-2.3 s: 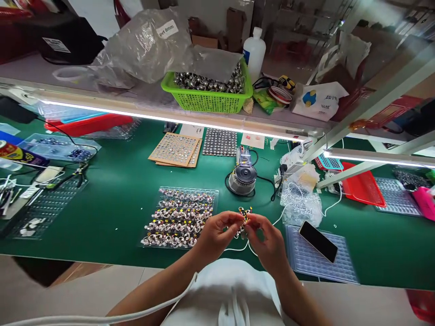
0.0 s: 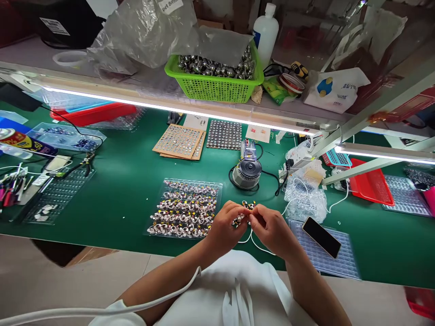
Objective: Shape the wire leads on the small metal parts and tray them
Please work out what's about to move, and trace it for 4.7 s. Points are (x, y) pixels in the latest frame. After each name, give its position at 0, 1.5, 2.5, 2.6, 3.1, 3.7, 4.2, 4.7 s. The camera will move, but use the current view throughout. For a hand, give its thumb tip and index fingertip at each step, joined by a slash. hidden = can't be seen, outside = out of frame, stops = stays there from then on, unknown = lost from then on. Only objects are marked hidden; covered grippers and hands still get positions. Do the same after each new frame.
small metal part with wire leads: (249, 213) (245, 214) (243, 223) (243, 235) (235, 218) hidden hidden hidden
small metal part with wire leads: hidden hidden hidden hidden hidden (177, 194) (185, 191) (206, 190)
left hand: (245, 217)/(251, 215) (248, 215)/(238, 212) (245, 224)/(244, 225) (244, 229)/(243, 229) (215, 201)/(213, 200) (180, 191)/(177, 194) (186, 191)/(185, 192) (205, 191)/(205, 192)
right hand: (251, 217)/(251, 223) (250, 215)/(249, 213) (246, 225)/(246, 219) (245, 230)/(247, 217) (237, 214)/(235, 217) (244, 185)/(241, 182) (230, 165)/(231, 163) (256, 168)/(249, 160)

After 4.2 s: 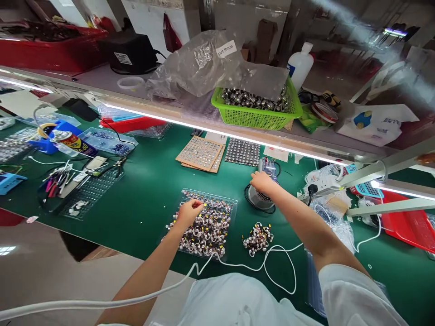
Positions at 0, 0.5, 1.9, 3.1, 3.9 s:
small metal part with wire leads: (203, 206) (226, 210) (263, 253) (272, 252) (269, 245)
left hand: (204, 205)/(203, 206) (226, 211)/(225, 210) (264, 251)/(262, 253) (274, 254)/(273, 253) (273, 244)/(270, 239)
right hand: (249, 184)/(250, 181) (276, 191)/(269, 181) (273, 253)/(272, 235) (269, 263)/(271, 238) (275, 252)/(272, 251)

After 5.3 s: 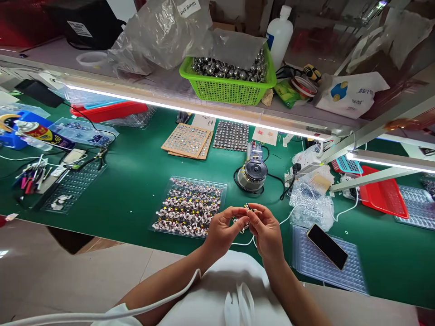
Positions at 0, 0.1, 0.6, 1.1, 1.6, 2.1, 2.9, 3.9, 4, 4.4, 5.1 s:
small metal part with wire leads: (247, 213) (246, 213) (246, 217) (249, 215) (249, 218) (250, 215) (248, 216) (248, 218) (247, 221) (236, 249) (253, 220)
left hand: (248, 219)/(249, 213) (247, 217)/(248, 213) (246, 217)/(246, 214) (249, 223)/(249, 216) (248, 220)/(249, 214) (251, 221)/(250, 215) (249, 220)/(249, 214) (246, 220)/(247, 218) (246, 221)/(245, 221) (245, 237)/(243, 235) (216, 204)/(217, 203)
right hand: (250, 213)/(249, 208) (251, 212)/(247, 209) (248, 221)/(248, 215) (252, 218)/(250, 220) (253, 219)/(253, 224) (253, 216)/(252, 220) (252, 217)/(250, 213) (251, 218)/(249, 219) (250, 221)/(248, 220) (247, 236)/(244, 228) (254, 218)/(251, 224)

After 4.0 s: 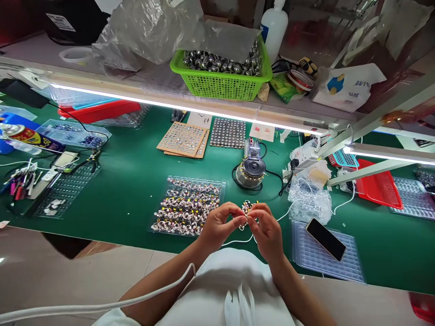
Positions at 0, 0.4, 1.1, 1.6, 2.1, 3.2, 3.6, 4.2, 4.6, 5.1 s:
small metal part with wire leads: (247, 218) (237, 247) (252, 217) hidden hidden hidden hidden hidden hidden hidden
small metal part with wire leads: hidden hidden hidden (217, 200) (218, 199) (250, 219) (248, 220) (248, 220) (249, 218) (257, 216)
left hand: (246, 218)/(245, 219) (245, 235)/(243, 233) (215, 202)/(216, 202) (220, 203)/(218, 200) (222, 199)/(220, 201) (249, 223)/(250, 218) (243, 223)/(250, 222) (245, 221)/(248, 220) (250, 219)/(253, 217) (256, 214)/(252, 210)
right hand: (250, 218)/(247, 218) (247, 234)/(244, 226) (253, 215)/(251, 220) (268, 178)/(269, 178) (265, 169)/(263, 172) (254, 220)/(253, 212) (252, 221)/(250, 214) (250, 220)/(250, 214) (252, 221)/(252, 211) (267, 221)/(264, 219)

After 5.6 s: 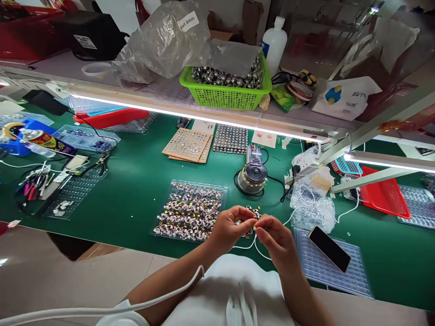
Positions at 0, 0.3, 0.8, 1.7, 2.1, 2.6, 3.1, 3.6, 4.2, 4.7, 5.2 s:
left hand: (257, 220)/(254, 217) (257, 222)/(255, 218) (254, 221)/(255, 218) (253, 223)/(257, 219) (253, 223)/(256, 218) (252, 222)/(255, 214) (254, 225)/(254, 219) (254, 232)/(248, 225) (246, 222)/(242, 218) (249, 226)/(255, 223) (249, 226)/(248, 225)
right hand: (259, 227)/(257, 228) (258, 222)/(256, 222) (256, 221)/(255, 223) (256, 220)/(256, 225) (256, 219)/(255, 222) (255, 215)/(254, 215) (255, 217)/(253, 215) (255, 226)/(253, 225) (260, 220)/(259, 222) (256, 221)/(253, 221) (252, 228)/(249, 225)

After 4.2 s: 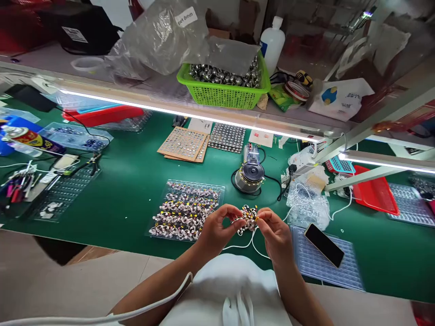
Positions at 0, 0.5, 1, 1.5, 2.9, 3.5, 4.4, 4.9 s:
small metal part with wire leads: (249, 221) (251, 220) (248, 223) (241, 245) hidden hidden hidden hidden
small metal part with wire leads: hidden hidden hidden hidden hidden (208, 207) (237, 215) (246, 221)
left hand: (245, 221)/(241, 217) (248, 225)/(254, 221) (249, 224)/(248, 223) (247, 237)/(244, 230) (223, 209)/(220, 211) (211, 203)/(210, 202) (234, 218)/(232, 215) (244, 231)/(245, 227)
right hand: (259, 219)/(258, 221) (255, 220)/(252, 219) (251, 227)/(248, 223) (248, 236)/(248, 220) (267, 176)/(265, 178) (256, 213)/(252, 210) (241, 213)/(239, 204) (251, 219)/(249, 211)

